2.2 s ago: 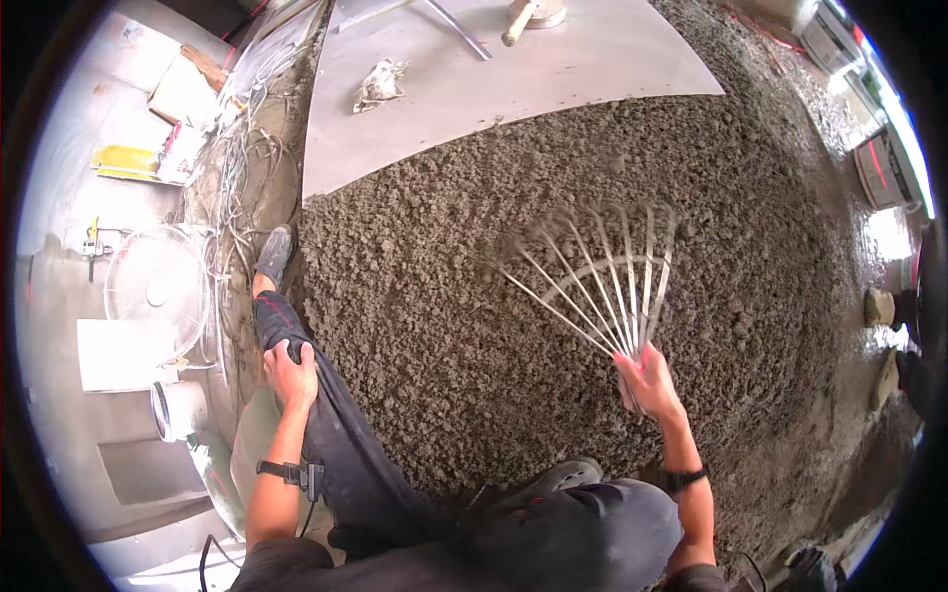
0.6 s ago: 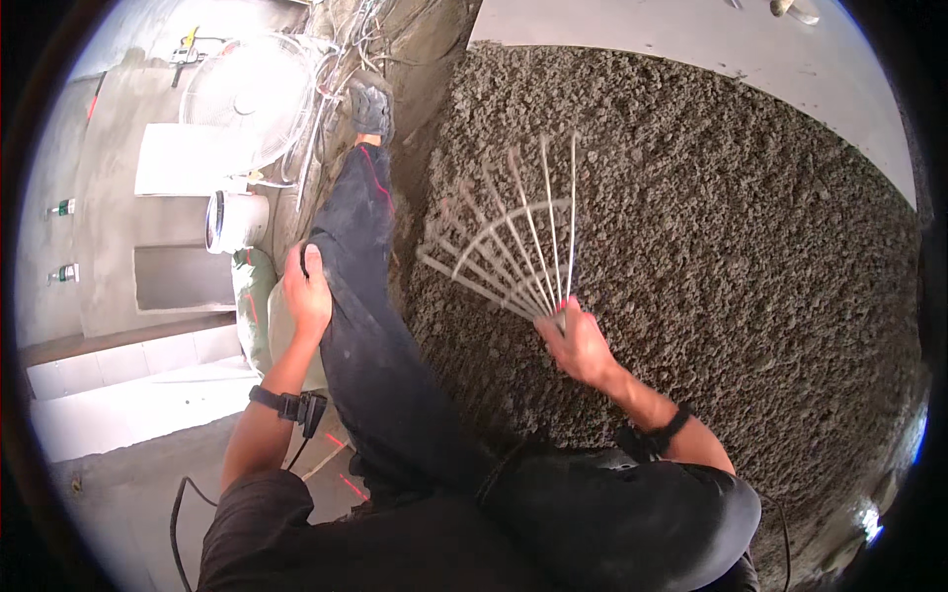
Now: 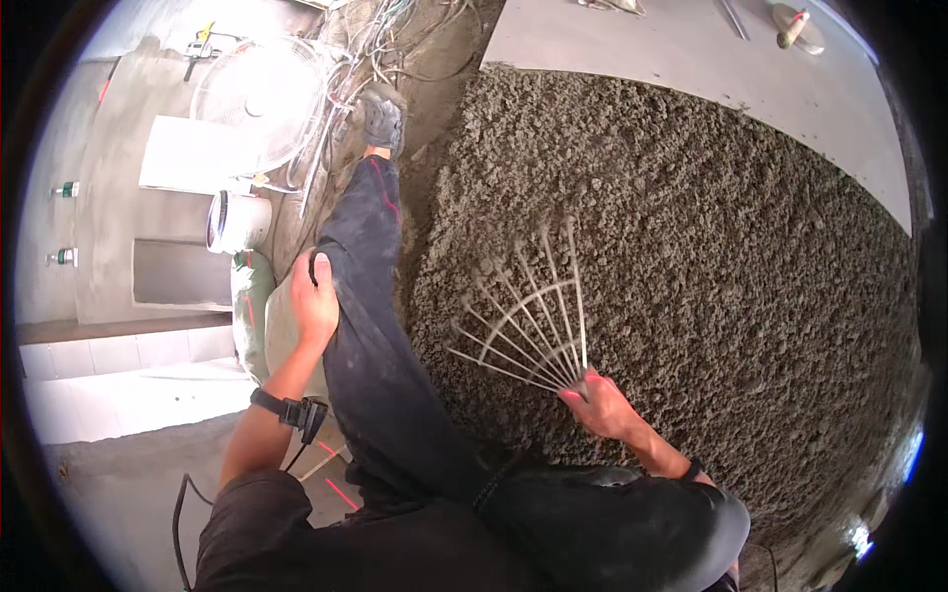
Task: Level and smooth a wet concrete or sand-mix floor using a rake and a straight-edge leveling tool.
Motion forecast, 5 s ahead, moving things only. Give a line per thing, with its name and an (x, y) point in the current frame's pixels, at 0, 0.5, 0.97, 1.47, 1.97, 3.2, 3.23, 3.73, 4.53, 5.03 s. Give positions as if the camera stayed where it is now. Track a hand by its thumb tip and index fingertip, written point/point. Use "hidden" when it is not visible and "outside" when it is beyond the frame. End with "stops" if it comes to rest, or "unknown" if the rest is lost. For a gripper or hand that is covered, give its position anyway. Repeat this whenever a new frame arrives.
fan-shaped metal hand rake: (536, 329) (562, 325) (771, 433) (771, 293) (814, 469) (885, 394) (883, 394) (856, 402) (856, 352) (776, 280)
left hand: (320, 256)/(315, 250) (331, 238)/(323, 232) (352, 229)/(341, 221) (380, 217)/(363, 208) (386, 203)/(369, 197) (384, 229)/(361, 220) (386, 228)/(362, 218) (397, 227)/(372, 213) (411, 231)/(388, 219) (400, 190)/(384, 188)
right hand: (564, 394)/(576, 398) (574, 346)/(587, 342) (763, 479)/(754, 489) (746, 310)/(742, 320) (810, 510)/(803, 513) (860, 361)/(856, 358) (862, 366)/(856, 365) (813, 380)/(801, 379) (808, 357)/(797, 361) (736, 348)/(739, 357)

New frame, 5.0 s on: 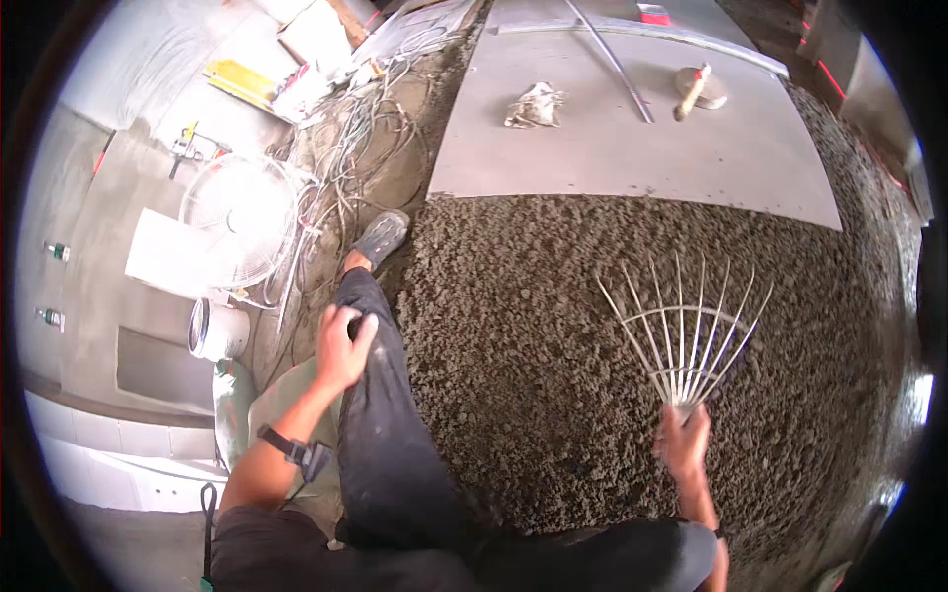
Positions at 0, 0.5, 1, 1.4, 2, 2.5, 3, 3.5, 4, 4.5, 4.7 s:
fan-shaped metal hand rake: (683, 340) (473, 106) (362, 122) (355, 107) (357, 118) hidden hidden hidden hidden hidden hidden
long aluminum straight-edge: (652, 31) (652, 31) (652, 31) (652, 31) (652, 31) (652, 31) (650, 52) (609, 36) (602, 13) (602, 187) (603, 177)
thin measuring tape strip: (607, 49) (607, 49) (607, 49) (607, 49) (607, 49) (607, 49) (617, 59) (603, 89) (566, 49) stops
dirty white rag: (535, 105) (535, 105) (535, 105) (535, 105) (533, 91) (503, 68) (490, 31) stops
left hand: (367, 318)/(354, 315) (473, 170)/(497, 125) (391, 151)/(394, 147) (369, 140)/(372, 127) (534, 139)/(550, 129) (533, 109)/(550, 99) (540, 48)/(546, 31) (514, 40)/(519, 35) (461, 59)/(468, 51) (463, 118)/(466, 110) (461, 118)/(470, 112)
right hand: (668, 404)/(674, 410) (495, 183)/(506, 186) (519, 151)/(530, 143) (512, 181)/(540, 162) (504, 180)/(539, 157) (512, 173)/(545, 143) (626, 106)/(640, 97) (528, 150)/(547, 142) (524, 77)/(539, 70) (554, 137)/(559, 134) (560, 134)/(562, 136)

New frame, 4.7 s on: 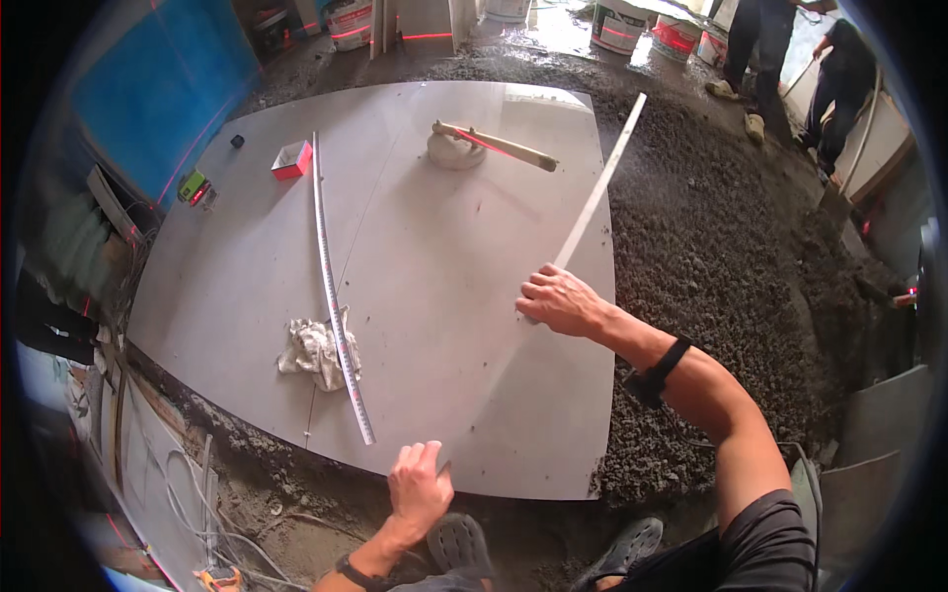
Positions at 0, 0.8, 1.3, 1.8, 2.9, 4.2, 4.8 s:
long aluminum straight-edge: (548, 286) (453, 252) (490, 223) (559, 188) (643, 317) (602, 470) (544, 489)
left hand: (450, 463)/(440, 447) (411, 453)/(396, 436) (446, 418)/(431, 391) (474, 345)/(471, 325) (439, 494)/(445, 470) (359, 409)/(369, 411) (316, 411)/(328, 405)
right hand: (531, 308)/(535, 306) (437, 286)/(439, 287) (486, 253)/(482, 250) (550, 201)/(548, 194) (590, 342)/(592, 340) (590, 504)/(593, 498) (546, 511)/(550, 503)

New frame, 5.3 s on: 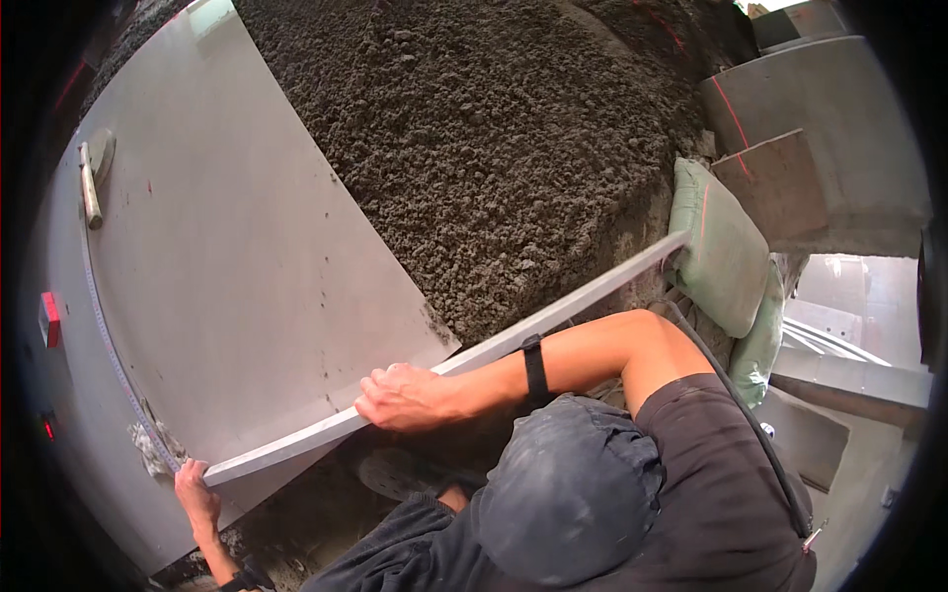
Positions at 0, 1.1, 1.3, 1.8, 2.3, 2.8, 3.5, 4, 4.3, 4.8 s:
long aluminum straight-edge: (444, 373) (445, 115) (432, 63) (398, 30) (365, 178) (315, 78) (234, 16) (247, 13) (279, 9) (319, 39)
left hand: (204, 484)/(204, 472) (239, 303)/(215, 307) (243, 251)/(216, 254) (237, 235)/(214, 236) (222, 414)/(205, 424) (197, 301)/(174, 308) (182, 158)/(168, 172) (188, 161)/(173, 169) (199, 168)/(181, 172) (217, 234)/(196, 240)
right hand: (380, 411)/(379, 400) (416, 126)/(420, 120) (407, 69)/(411, 64) (383, 42)/(386, 35) (309, 240)/(305, 227) (280, 110)/(280, 102) (238, 6)/(237, 1) (237, 24)/(233, 24) unknown

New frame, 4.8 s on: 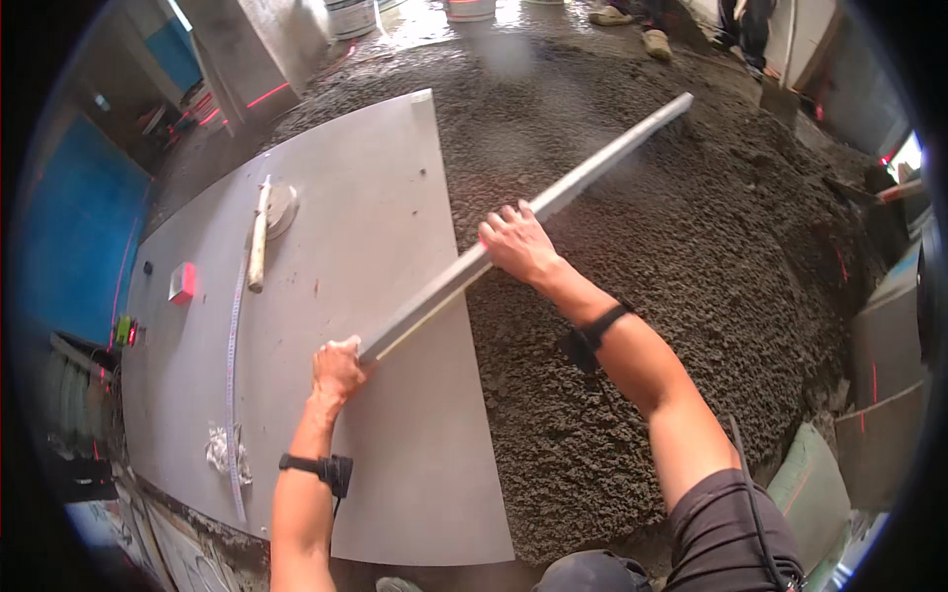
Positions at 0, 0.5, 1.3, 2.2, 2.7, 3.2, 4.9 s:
long aluminum straight-edge: (518, 226) (483, 189) (525, 159) (564, 248) (606, 265) (633, 297) (624, 490)
left hand: (373, 363)/(352, 358) (363, 329)/(343, 327) (407, 275)/(393, 269) (374, 400)/(357, 388) (394, 423)/(373, 415) (397, 457)/(381, 449) (336, 529)/(330, 522)
right hand: (491, 240)/(491, 234) (461, 198)/(462, 191) (517, 159)/(516, 154) (530, 265)/(535, 262) (583, 276)/(583, 275) (604, 310)/(606, 310) (578, 519)/(582, 515)

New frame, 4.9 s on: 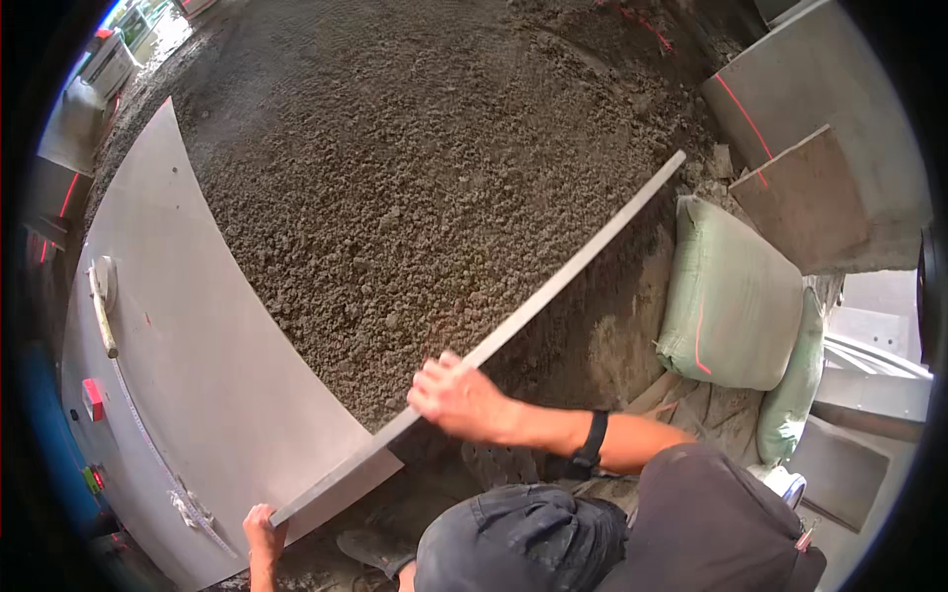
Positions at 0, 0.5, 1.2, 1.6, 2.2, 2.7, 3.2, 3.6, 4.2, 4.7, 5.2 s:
long aluminum straight-edge: (489, 346) (484, 348) (357, 276) (238, 229) (159, 218) (143, 212) (165, 242) (154, 261) (129, 261) (133, 244) (160, 176)
left hand: (284, 519)/(275, 515) (272, 514)/(262, 510) (275, 490)/(259, 493) (261, 458)/(246, 467) (187, 371)/(177, 379) (168, 332)/(159, 342) (206, 417)/(197, 429) (224, 446)/(218, 459) (205, 405)/(198, 418) (196, 385)/(192, 387) (185, 326)/(183, 323)
right hand: (428, 399)/(430, 394) (416, 409)/(423, 404) (327, 326)/(324, 317) (230, 371)/(217, 359) (161, 279)/(155, 269) (146, 242)/(140, 238) (172, 331)/(166, 321) (180, 366)/(171, 358) (154, 326)/(149, 319) (161, 300)/(150, 292) (168, 228)/(164, 222)

